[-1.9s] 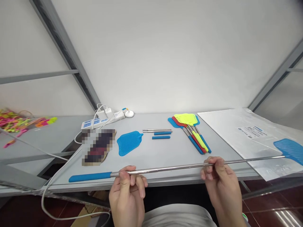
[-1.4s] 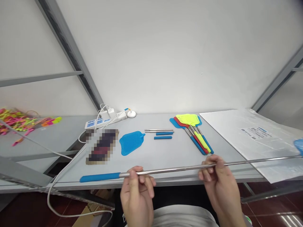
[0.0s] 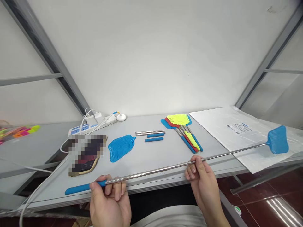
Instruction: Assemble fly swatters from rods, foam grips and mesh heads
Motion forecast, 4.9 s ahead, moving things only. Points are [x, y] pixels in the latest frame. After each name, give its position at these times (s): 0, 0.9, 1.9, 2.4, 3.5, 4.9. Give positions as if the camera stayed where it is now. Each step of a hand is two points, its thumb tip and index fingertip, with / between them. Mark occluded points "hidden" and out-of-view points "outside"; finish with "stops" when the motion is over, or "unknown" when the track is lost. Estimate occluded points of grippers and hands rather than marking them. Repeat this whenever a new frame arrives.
blue telescopic fly swatter: [189, 163] [193, 164] [199, 164] [195, 168] [194, 165] [180, 167]
left hand: [99, 178]/[106, 177] [121, 174]/[131, 171] [121, 177]/[129, 175] [120, 180]/[132, 183] [114, 178]/[126, 176] [126, 166]/[134, 176]
right hand: [197, 158]/[191, 160] [203, 158]/[196, 163] [200, 160]/[193, 161] [189, 168]/[184, 169] [204, 159]/[200, 162] [208, 158]/[210, 163]

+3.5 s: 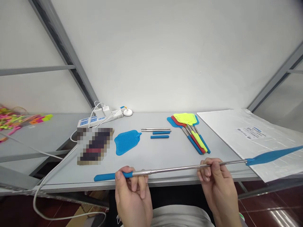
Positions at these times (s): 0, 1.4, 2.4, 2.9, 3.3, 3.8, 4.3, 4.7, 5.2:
blue telescopic fly swatter: [204, 166] [187, 167] [177, 165] [219, 148] [206, 114] [191, 128] [194, 128] stops
blue foam grip: [160, 137] [160, 137] [160, 137] [160, 137] [160, 137] [160, 138] [157, 146] [142, 160] [127, 156]
left hand: [121, 170]/[132, 170] [132, 159]/[140, 170] [154, 164]/[162, 170] [182, 171]/[186, 163] [158, 149]/[161, 142] [158, 146]/[159, 134] [149, 152]/[152, 143] [130, 153]/[135, 153] [128, 151]/[132, 153]
right hand: [213, 161]/[209, 163] [217, 160]/[220, 166] [194, 158]/[196, 167] [192, 159]/[183, 158] [208, 125]/[210, 121] [198, 132]/[196, 131] [200, 133]/[199, 136] [188, 133]/[186, 132] [149, 128]/[150, 127]

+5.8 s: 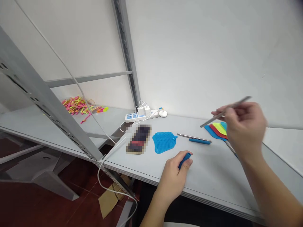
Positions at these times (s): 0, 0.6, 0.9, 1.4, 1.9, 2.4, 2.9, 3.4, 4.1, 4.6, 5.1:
blue foam grip: [184, 161] [215, 186] [230, 193] [219, 191] [231, 198] [221, 194] [147, 156] [152, 163] [190, 191] [209, 192] [203, 168]
telescopic metal rod: [226, 112] [293, 186] [284, 188] [267, 198] [278, 207] [258, 199] [146, 139] [159, 142] [212, 176] [224, 185] [223, 167]
blue mesh swatter head: [164, 142] [164, 142] [164, 142] [164, 142] [164, 142] [164, 142] [163, 142] [162, 140] [244, 158] [273, 163] [269, 166]
left hand: [191, 158]/[194, 156] [222, 190]/[225, 178] [240, 200]/[246, 186] [196, 157]/[209, 163] [198, 159]/[221, 177] [203, 163]/[213, 179] [152, 151]/[158, 152] [159, 156]/[164, 157] [208, 189]/[210, 192] [214, 193]/[219, 179] [213, 171]/[215, 162]
right hand: [225, 113]/[226, 110] outside [290, 178]/[298, 184] [261, 180]/[263, 185] [253, 189]/[277, 211] [230, 180]/[244, 196] [159, 153]/[163, 134] [160, 151]/[162, 133] [253, 158]/[245, 161] [280, 172]/[271, 189] [252, 166]/[257, 180]

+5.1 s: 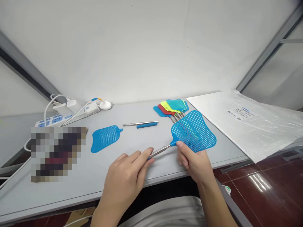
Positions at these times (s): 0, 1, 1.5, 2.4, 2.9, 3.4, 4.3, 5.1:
blue foam grip: [141, 161] [117, 167] [70, 188] outside hidden outside hidden [44, 201]
telescopic metal rod: [160, 151] [153, 156] [137, 163] [132, 174] [114, 170] [166, 165] [140, 162] [193, 154]
blue mesh swatter head: [194, 132] [190, 149] [191, 148] [227, 156] [243, 137] [272, 120] [286, 126] outside
left hand: [150, 160]/[153, 148] [126, 163]/[135, 156] [117, 169]/[125, 165] [136, 168]/[146, 168] [62, 186]/[88, 175] [130, 172]/[146, 170] [35, 191]/[65, 180] [84, 181]/[106, 174]
right hand: [178, 141]/[184, 151] [167, 149]/[164, 161] [167, 152]/[171, 167] [155, 165]/[147, 171] [196, 140]/[191, 143] [170, 159]/[160, 167] [194, 140]/[187, 143] [179, 152]/[171, 157]

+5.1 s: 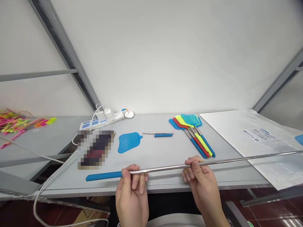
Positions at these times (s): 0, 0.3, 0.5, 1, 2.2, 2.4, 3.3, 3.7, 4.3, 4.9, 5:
blue foam grip: [104, 176] [99, 175] [101, 170] [113, 173] [129, 175] [136, 173] [119, 176] [135, 177] [124, 175] [133, 181] [132, 178]
telescopic metal rod: [208, 163] [205, 159] [204, 158] [211, 162] [209, 174] [210, 169] [191, 166] [192, 173] [176, 164] [166, 171] [165, 170]
blue mesh swatter head: [300, 139] [294, 139] [296, 142] hidden [275, 176] [272, 168] [268, 154] [260, 167] [238, 149] [206, 160] [206, 161]
left hand: [125, 168]/[137, 168] [121, 168]/[132, 167] [108, 167]/[118, 164] [109, 171]/[122, 170] [130, 172]/[142, 171] [139, 171]/[149, 169] [125, 170]/[135, 170] [138, 172]/[148, 173] [126, 169]/[136, 170] [139, 172]/[148, 176] [139, 170]/[148, 174]
right hand: [195, 160]/[188, 164] [201, 156]/[195, 159] [201, 155]/[195, 157] [193, 162]/[188, 166] [174, 175]/[175, 174] [170, 174]/[171, 171] [189, 166]/[187, 166] [171, 179]/[170, 173] [224, 154]/[215, 155] [189, 163]/[194, 178] [188, 162]/[191, 174]

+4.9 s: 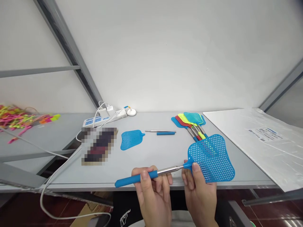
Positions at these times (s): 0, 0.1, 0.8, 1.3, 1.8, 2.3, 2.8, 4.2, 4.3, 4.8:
blue foam grip: [136, 178] [135, 175] [214, 150] [200, 137] [202, 139] [205, 142] [207, 144] stops
telescopic metal rod: [169, 170] [168, 169] [227, 125] [193, 125] [194, 126] hidden hidden hidden hidden hidden
blue mesh swatter head: [211, 160] [211, 160] [251, 90] [183, 116] [184, 118] [184, 118] [186, 119] stops
blue foam grip: [166, 133] [166, 133] [166, 133] [166, 133] [166, 133] [166, 133] [166, 133] [164, 134] [164, 135] [172, 153]
telescopic metal rod: [160, 131] [160, 131] [160, 131] [160, 131] [160, 131] [160, 131] [160, 131] [159, 132] [159, 132] [171, 148]
left hand: [142, 170]/[151, 173] [142, 167]/[151, 171] [174, 168]/[176, 150] [165, 164]/[166, 154] [165, 164]/[166, 155] [164, 164]/[166, 155] [165, 162]/[166, 154] [166, 164]/[167, 156] [166, 164]/[167, 156] [167, 167]/[166, 158]
right hand: [192, 162]/[197, 177] [192, 161]/[194, 173] [216, 131]/[208, 135] [192, 126]/[195, 127] [191, 128]/[194, 126] [190, 135]/[193, 138] [200, 131]/[203, 133] [163, 136]/[164, 131] [160, 137]/[160, 132] [164, 150]/[169, 151]

